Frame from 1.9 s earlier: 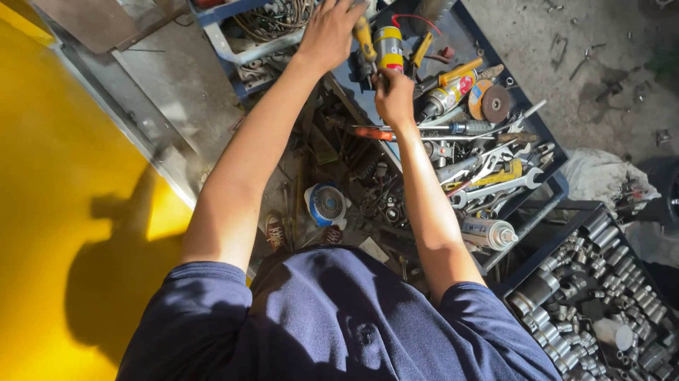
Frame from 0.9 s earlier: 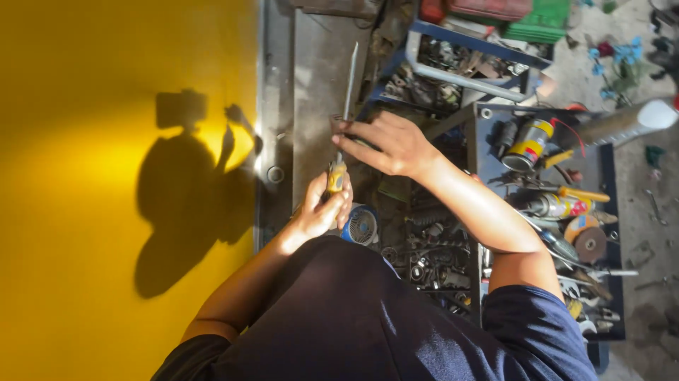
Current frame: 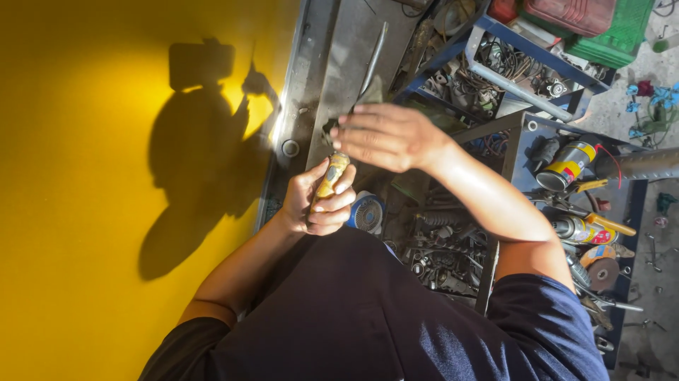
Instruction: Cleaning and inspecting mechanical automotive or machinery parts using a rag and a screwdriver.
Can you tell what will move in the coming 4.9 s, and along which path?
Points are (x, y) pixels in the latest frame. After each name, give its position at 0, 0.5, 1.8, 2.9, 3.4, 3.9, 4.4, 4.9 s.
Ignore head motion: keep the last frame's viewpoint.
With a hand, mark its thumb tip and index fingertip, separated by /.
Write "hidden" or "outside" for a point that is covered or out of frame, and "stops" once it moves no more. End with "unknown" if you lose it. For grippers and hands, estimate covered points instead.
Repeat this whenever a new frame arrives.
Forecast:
yellow-handled flathead screwdriver: (350, 122) (349, 116) (372, 147) (394, 142) (403, 120) (402, 136) (406, 141) (403, 128)
small grey-green rag: (366, 101) hidden (415, 89) (444, 73) (399, 110) (438, 121) (421, 130) (397, 122)
left hand: (328, 155)/(335, 188) (316, 173)/(309, 204) (330, 169)/(330, 202) (372, 174)/(371, 169) (370, 160)/(375, 162) (376, 163)/(384, 169) (374, 164)/(386, 170) (376, 161)/(388, 165)
right hand: (350, 139)/(341, 131) (351, 151)/(338, 145) (425, 103)/(423, 74) (436, 96)/(445, 75) (395, 133)/(405, 108) (422, 140)/(438, 126) (436, 134)/(428, 120) (410, 124)/(419, 119)

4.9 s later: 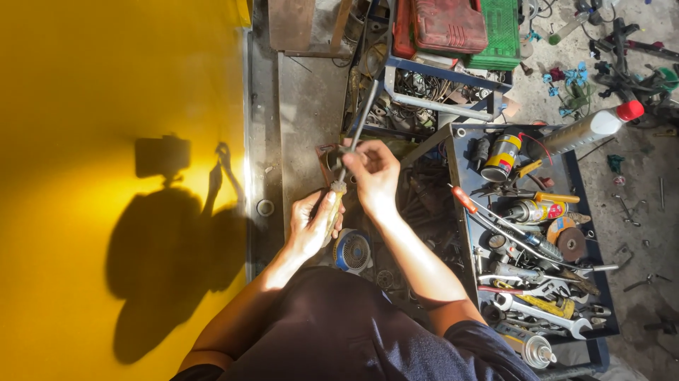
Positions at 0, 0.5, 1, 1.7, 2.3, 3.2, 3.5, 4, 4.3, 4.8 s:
yellow-handled flathead screwdriver: (347, 162) (360, 182) (355, 172) (362, 179) (329, 141) (421, 147) (429, 154) (431, 158) stops
small grey-green rag: (339, 159) (365, 138) (349, 161) (379, 116) (403, 144) (441, 187) (438, 190) (449, 190) stops
left hand: (332, 197)/(346, 197) (336, 209)/(358, 214) (333, 206)/(350, 216) (337, 207)/(356, 219) (308, 177)/(335, 185) (407, 122)/(418, 123) (416, 130)/(427, 130) (415, 139)/(426, 137) (414, 143)/(424, 142) (416, 141)/(429, 137)
right hand: (350, 157)/(357, 150) (382, 127)/(358, 137) (372, 146)/(347, 160) (387, 115)/(360, 133) (400, 143)/(385, 132) (437, 186)/(447, 177) (433, 191)/(445, 184) (445, 184)/(452, 184) (438, 187)/(443, 189) (442, 187)/(451, 188)

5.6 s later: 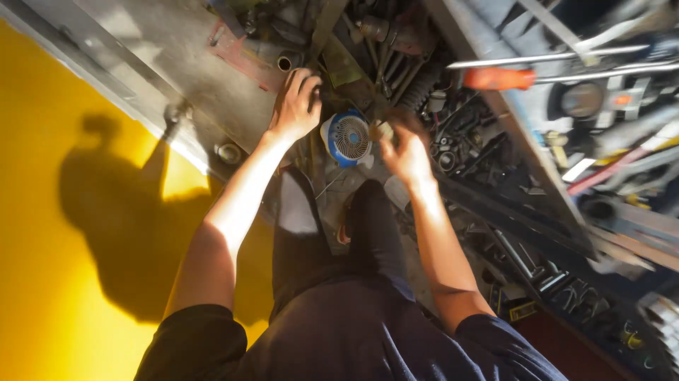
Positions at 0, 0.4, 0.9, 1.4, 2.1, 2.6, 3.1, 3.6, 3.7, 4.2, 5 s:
small grey-green rag: (384, 132) (448, 39) (424, 46) (422, 32) hidden hidden outside outside (290, 25) (196, 179) (149, 248)
metal spring compressor with threaded rod: hidden (416, 53) (416, 53) (416, 53) (410, 36) (416, 31) (407, 53) (210, 205) (167, 256) (108, 330) (103, 319)
left hand: (318, 90)/(319, 78) (402, 20)/outside (393, 31)/(379, 13) (397, 20)/(386, 16) (414, 54)/(390, 63) (404, 47)/(391, 47) (390, 66)/(377, 54) (296, 142)/(279, 123) (274, 162)/(260, 141) (142, 223)/(146, 191) (139, 204)/(135, 184)
right hand: (383, 134)/(386, 120) (436, 36)/(442, 19) (416, 47)/(427, 36) (416, 33)/(424, 24) outside outside outside outside (294, 33)/(272, 33) (200, 179)/(188, 186) (171, 237)/(136, 246)

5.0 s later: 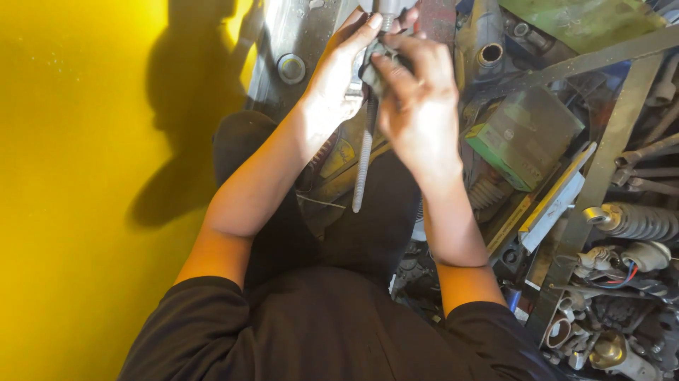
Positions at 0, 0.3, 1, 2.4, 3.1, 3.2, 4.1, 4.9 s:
small grey-green rag: (377, 68) (376, 63) (377, 53) (415, 62) (420, 77) (417, 92) (438, 42) (502, 6)
metal spring compressor with threaded rod: (373, 79) (382, 88) (384, 77) (400, 71) (401, 79) (399, 81) (407, 90) (423, 89)
left hand: (372, 20)/(393, 1) (379, 24)/(392, 10) (381, 12)/(394, 11) (390, 0)/(412, 9) (395, 14)/(420, 19) (390, 14)/(417, 16) (402, 36)/(435, 41) (416, 43)/(444, 61)
right hand: (397, 85)/(386, 52) (392, 74)/(384, 49) (386, 60)/(381, 48) (431, 78)/(436, 61) (437, 82)/(442, 69) (443, 92)/(446, 82) (448, 54)/(455, 47) (506, 3)/outside

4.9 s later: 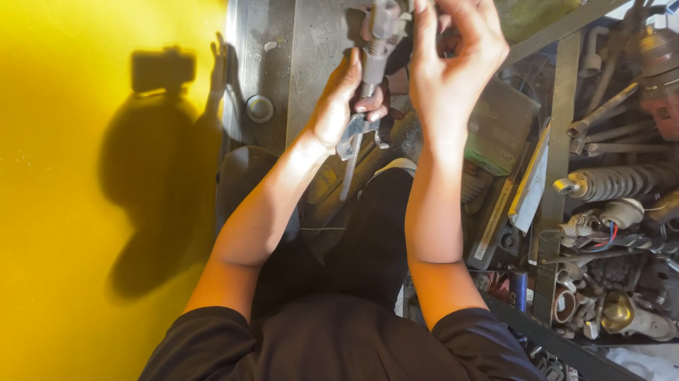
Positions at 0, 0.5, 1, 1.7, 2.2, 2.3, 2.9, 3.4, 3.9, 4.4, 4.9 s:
small grey-green rag: (416, 8) (414, 52) (433, 117) (419, 53) (498, 34) (433, 56) (362, 64) (362, 51) (356, 58) (362, 63) (390, 66)
metal spring compressor with threaded rod: (367, 95) (375, 105) (381, 128) (354, 96) (390, 77) (385, 69) (385, 56) (388, 51) (386, 51) (390, 53) (391, 57)
left hand: (350, 55)/(381, 66) (359, 84)/(383, 106) (374, 108)/(385, 129) (331, 58)/(372, 70) (391, 100)/(381, 56) (392, 100)/(384, 61) (381, 93)/(375, 87) (385, 87)/(384, 88) (375, 93)/(367, 84) (381, 96)/(379, 94) (382, 94)/(383, 76)
right hand: (419, 5)/(421, 1) (440, 68)/(421, 64) (435, 105)/(412, 112) (390, 75)/(394, 61) (455, 57)/(457, 51) (422, 68)/(432, 55) (367, 86)/(373, 71) (359, 71)/(378, 58) (361, 76)/(361, 59) (374, 81)/(368, 66) (402, 82)/(402, 72)

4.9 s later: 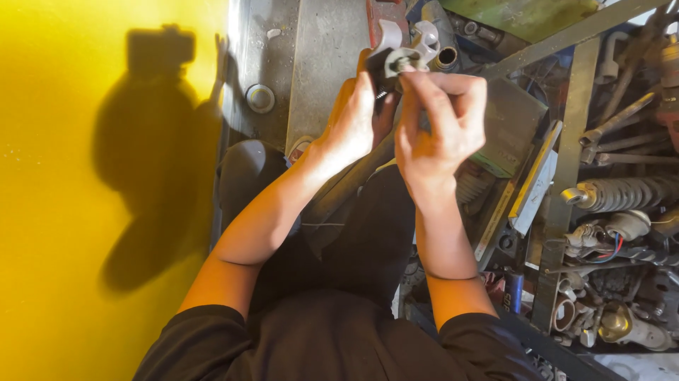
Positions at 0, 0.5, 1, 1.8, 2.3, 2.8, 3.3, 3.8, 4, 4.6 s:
small grey-green rag: (401, 62) (398, 81) (436, 73) (410, 84) (399, 73) (400, 70) (388, 60) (379, 52) (330, 82) (348, 102)
metal spring compressor with threaded rod: (400, 53) (392, 60) (391, 91) (382, 104) (369, 106) (371, 108) (360, 96) (356, 79) (341, 71) (353, 81)
left hand: (389, 91)/(392, 72) (387, 95)/(369, 58) (421, 120)/(397, 59) (371, 81)/(402, 75) (347, 53)/(381, 97) (343, 53)/(379, 92) (327, 44)/(378, 84) (325, 41)/(376, 64) (304, 38)/(343, 74) (307, 58)/(356, 93)
right hand: (413, 79)/(414, 69) (396, 94)/(398, 89) (445, 93)/(450, 82) (413, 99)/(423, 94) (408, 73)/(417, 68) (403, 87)/(412, 90) (392, 76)/(402, 99) (380, 84)/(390, 109) (330, 116)/(349, 131) (349, 112)/(367, 141)

